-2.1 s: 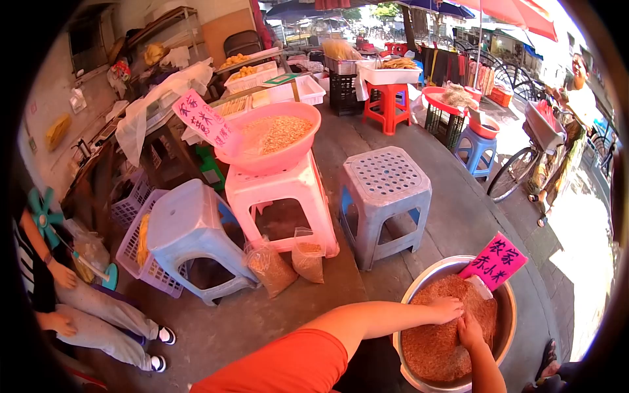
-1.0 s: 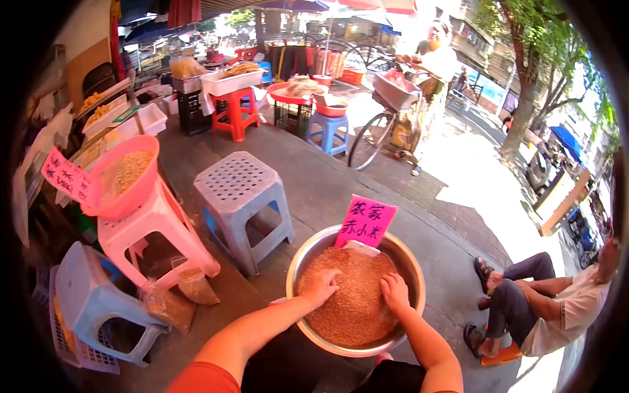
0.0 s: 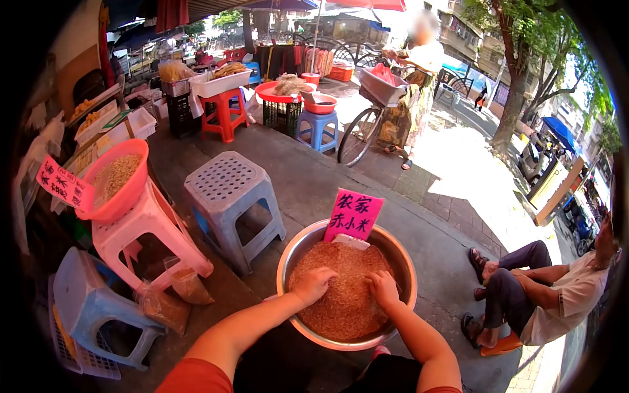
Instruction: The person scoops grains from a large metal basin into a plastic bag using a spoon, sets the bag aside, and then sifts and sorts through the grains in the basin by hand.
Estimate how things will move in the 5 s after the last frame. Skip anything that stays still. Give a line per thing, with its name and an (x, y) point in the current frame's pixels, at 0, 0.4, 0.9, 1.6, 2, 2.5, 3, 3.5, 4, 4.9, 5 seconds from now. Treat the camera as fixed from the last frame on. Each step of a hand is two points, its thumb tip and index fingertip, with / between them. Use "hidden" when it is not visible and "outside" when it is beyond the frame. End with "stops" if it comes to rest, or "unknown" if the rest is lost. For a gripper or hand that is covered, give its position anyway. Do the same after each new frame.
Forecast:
left hand: (329, 282)/(336, 276) (325, 283)/(337, 277) (59, 166)/(38, 155) (190, 225)/(197, 212) (345, 317)/(346, 311) (369, 331)/(370, 324) (96, 230)/(90, 212) (143, 244)/(144, 231) (319, 276)/(307, 275) (326, 247)/(325, 250) (334, 248)/(334, 252)
right hand: (372, 282)/(367, 277) (373, 285)/(367, 280) (377, 286)/(371, 274) (374, 289)/(368, 280) (376, 286)/(368, 276) (377, 287)/(375, 274) (392, 291)/(386, 279) (390, 285)/(385, 273) (388, 283)/(387, 286) (376, 262)/(370, 265) (374, 258)/(365, 261)

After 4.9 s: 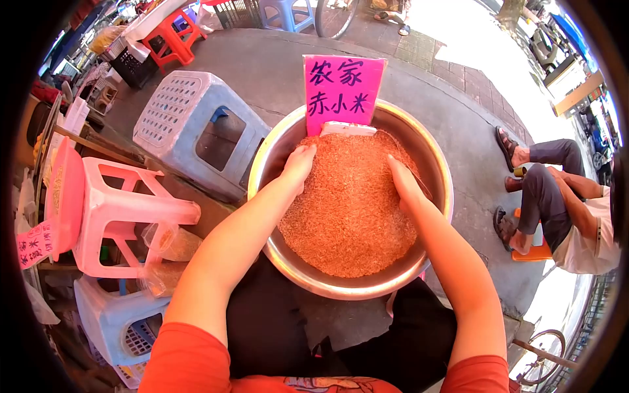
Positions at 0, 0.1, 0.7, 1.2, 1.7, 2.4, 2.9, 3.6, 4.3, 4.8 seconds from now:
reddish-brown millet grains: (348, 203) (349, 204) (346, 201) (343, 198) (345, 196) (344, 200) (347, 202) (341, 201) (341, 194) (351, 182)
left hand: (314, 145)/(316, 149) (324, 146)/(327, 150) (312, 176)/(308, 171) (316, 172)/(317, 172) (318, 171)/(318, 172) (317, 172)/(317, 173) (317, 173)/(317, 174) (323, 173)/(316, 171) (325, 174)/(318, 168) (346, 201)/(329, 183)
right hand: (390, 157)/(382, 161) (385, 152)/(373, 156) (394, 195)/(400, 187) (348, 216)/(346, 211) (334, 237)/(334, 236) (357, 185)/(356, 193) (375, 176)/(382, 162) (302, 273)/(299, 250) (295, 266)/(291, 242) (319, 257)/(306, 242)

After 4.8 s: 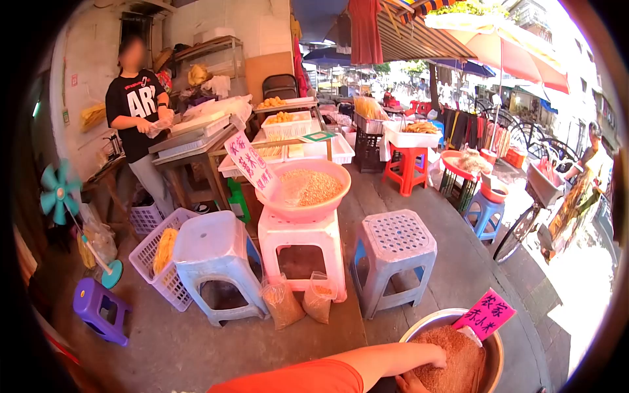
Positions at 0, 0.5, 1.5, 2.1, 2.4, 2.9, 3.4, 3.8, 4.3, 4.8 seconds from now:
reddish-brown millet grains: (452, 362) (450, 365) (447, 369) (447, 368) (444, 367) (440, 366) (438, 367) (439, 366) (438, 369) (449, 365)
left hand: (444, 368)/(442, 355) (443, 356)/(441, 338) (447, 353)/(441, 346) (447, 342)/(440, 338) (443, 340)/(440, 342) (443, 340)/(440, 343) (441, 347)/(439, 341) (444, 351)/(444, 348) (444, 349)/(441, 342) (433, 351)/(431, 340)
right hand: (394, 386)/(395, 373) (397, 376)/(399, 368) (410, 375)/(416, 363) (400, 375)/(401, 371) (449, 361)/(450, 358) (456, 358)/(460, 351) (460, 355)/(465, 350) (455, 357)/(459, 352) (462, 362)/(469, 360) outside

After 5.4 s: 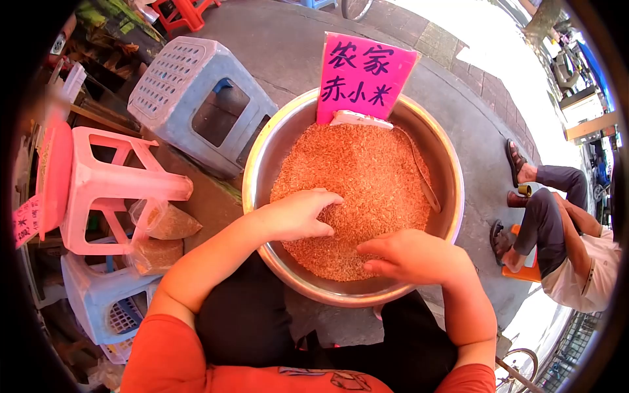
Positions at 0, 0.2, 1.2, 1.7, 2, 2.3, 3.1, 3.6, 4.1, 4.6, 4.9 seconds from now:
reddish-brown millet grains: (354, 196) (350, 201) (337, 207) (335, 210) (338, 208) (338, 207) (341, 207) (338, 209) (339, 206) (345, 206) (340, 210)
left hand: (330, 233)/(337, 201) (317, 215)/(319, 200) (308, 180)/(310, 177) (308, 183)/(309, 172) (311, 183)/(310, 175) (310, 184)/(311, 173) (309, 184)/(309, 171) stops
right hand: (371, 268)/(370, 256) (379, 201)/(379, 192) (363, 201)/(363, 200) (382, 201)/(385, 201) (383, 201)/(386, 202) (385, 197)/(389, 197) (401, 184)/(403, 184) (396, 188)/(399, 189) (387, 185)/(389, 189) (494, 154)/(491, 145) (399, 187)/(399, 175)

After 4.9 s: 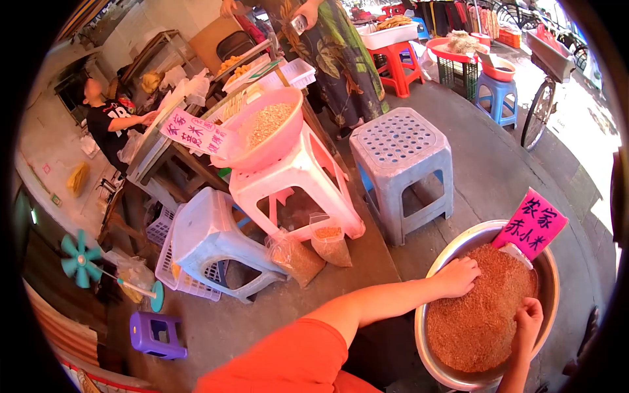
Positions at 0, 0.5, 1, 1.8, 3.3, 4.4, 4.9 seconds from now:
left hand: (471, 286)/(477, 275) (470, 286)/(477, 274) (470, 287)/(478, 269) (481, 282)/(471, 270) (490, 272)/(491, 274) stops
right hand: (519, 310)/(523, 302) (503, 318)/(505, 312) (508, 319)/(514, 311) (504, 326)/(510, 323) (443, 359)/(443, 347) (460, 334)/(467, 314) (499, 311)/(499, 304)

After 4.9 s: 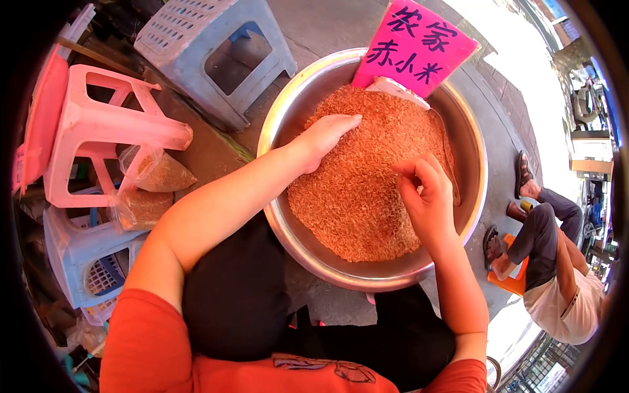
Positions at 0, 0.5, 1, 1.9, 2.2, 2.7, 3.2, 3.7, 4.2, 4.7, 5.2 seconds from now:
reddish-brown millet grains: (366, 173) (361, 173) (368, 173) (370, 167) (373, 167) (368, 175) (373, 175) (369, 174) (378, 179) stops
left hand: (359, 118)/(371, 125) (358, 116)/(370, 125) (357, 114)/(370, 126) (356, 110)/(359, 118) (355, 109)/(364, 121) stops
right hand: (402, 181)/(397, 171) (376, 167)/(374, 158) (512, 144)/(501, 138) (302, 206)/(296, 200) (302, 207)/(300, 204) (503, 148)/(506, 144) (384, 200)/(389, 197) (392, 223)/(380, 197) (401, 229)/(399, 222) (415, 183)/(425, 169) (426, 152)/(428, 143)

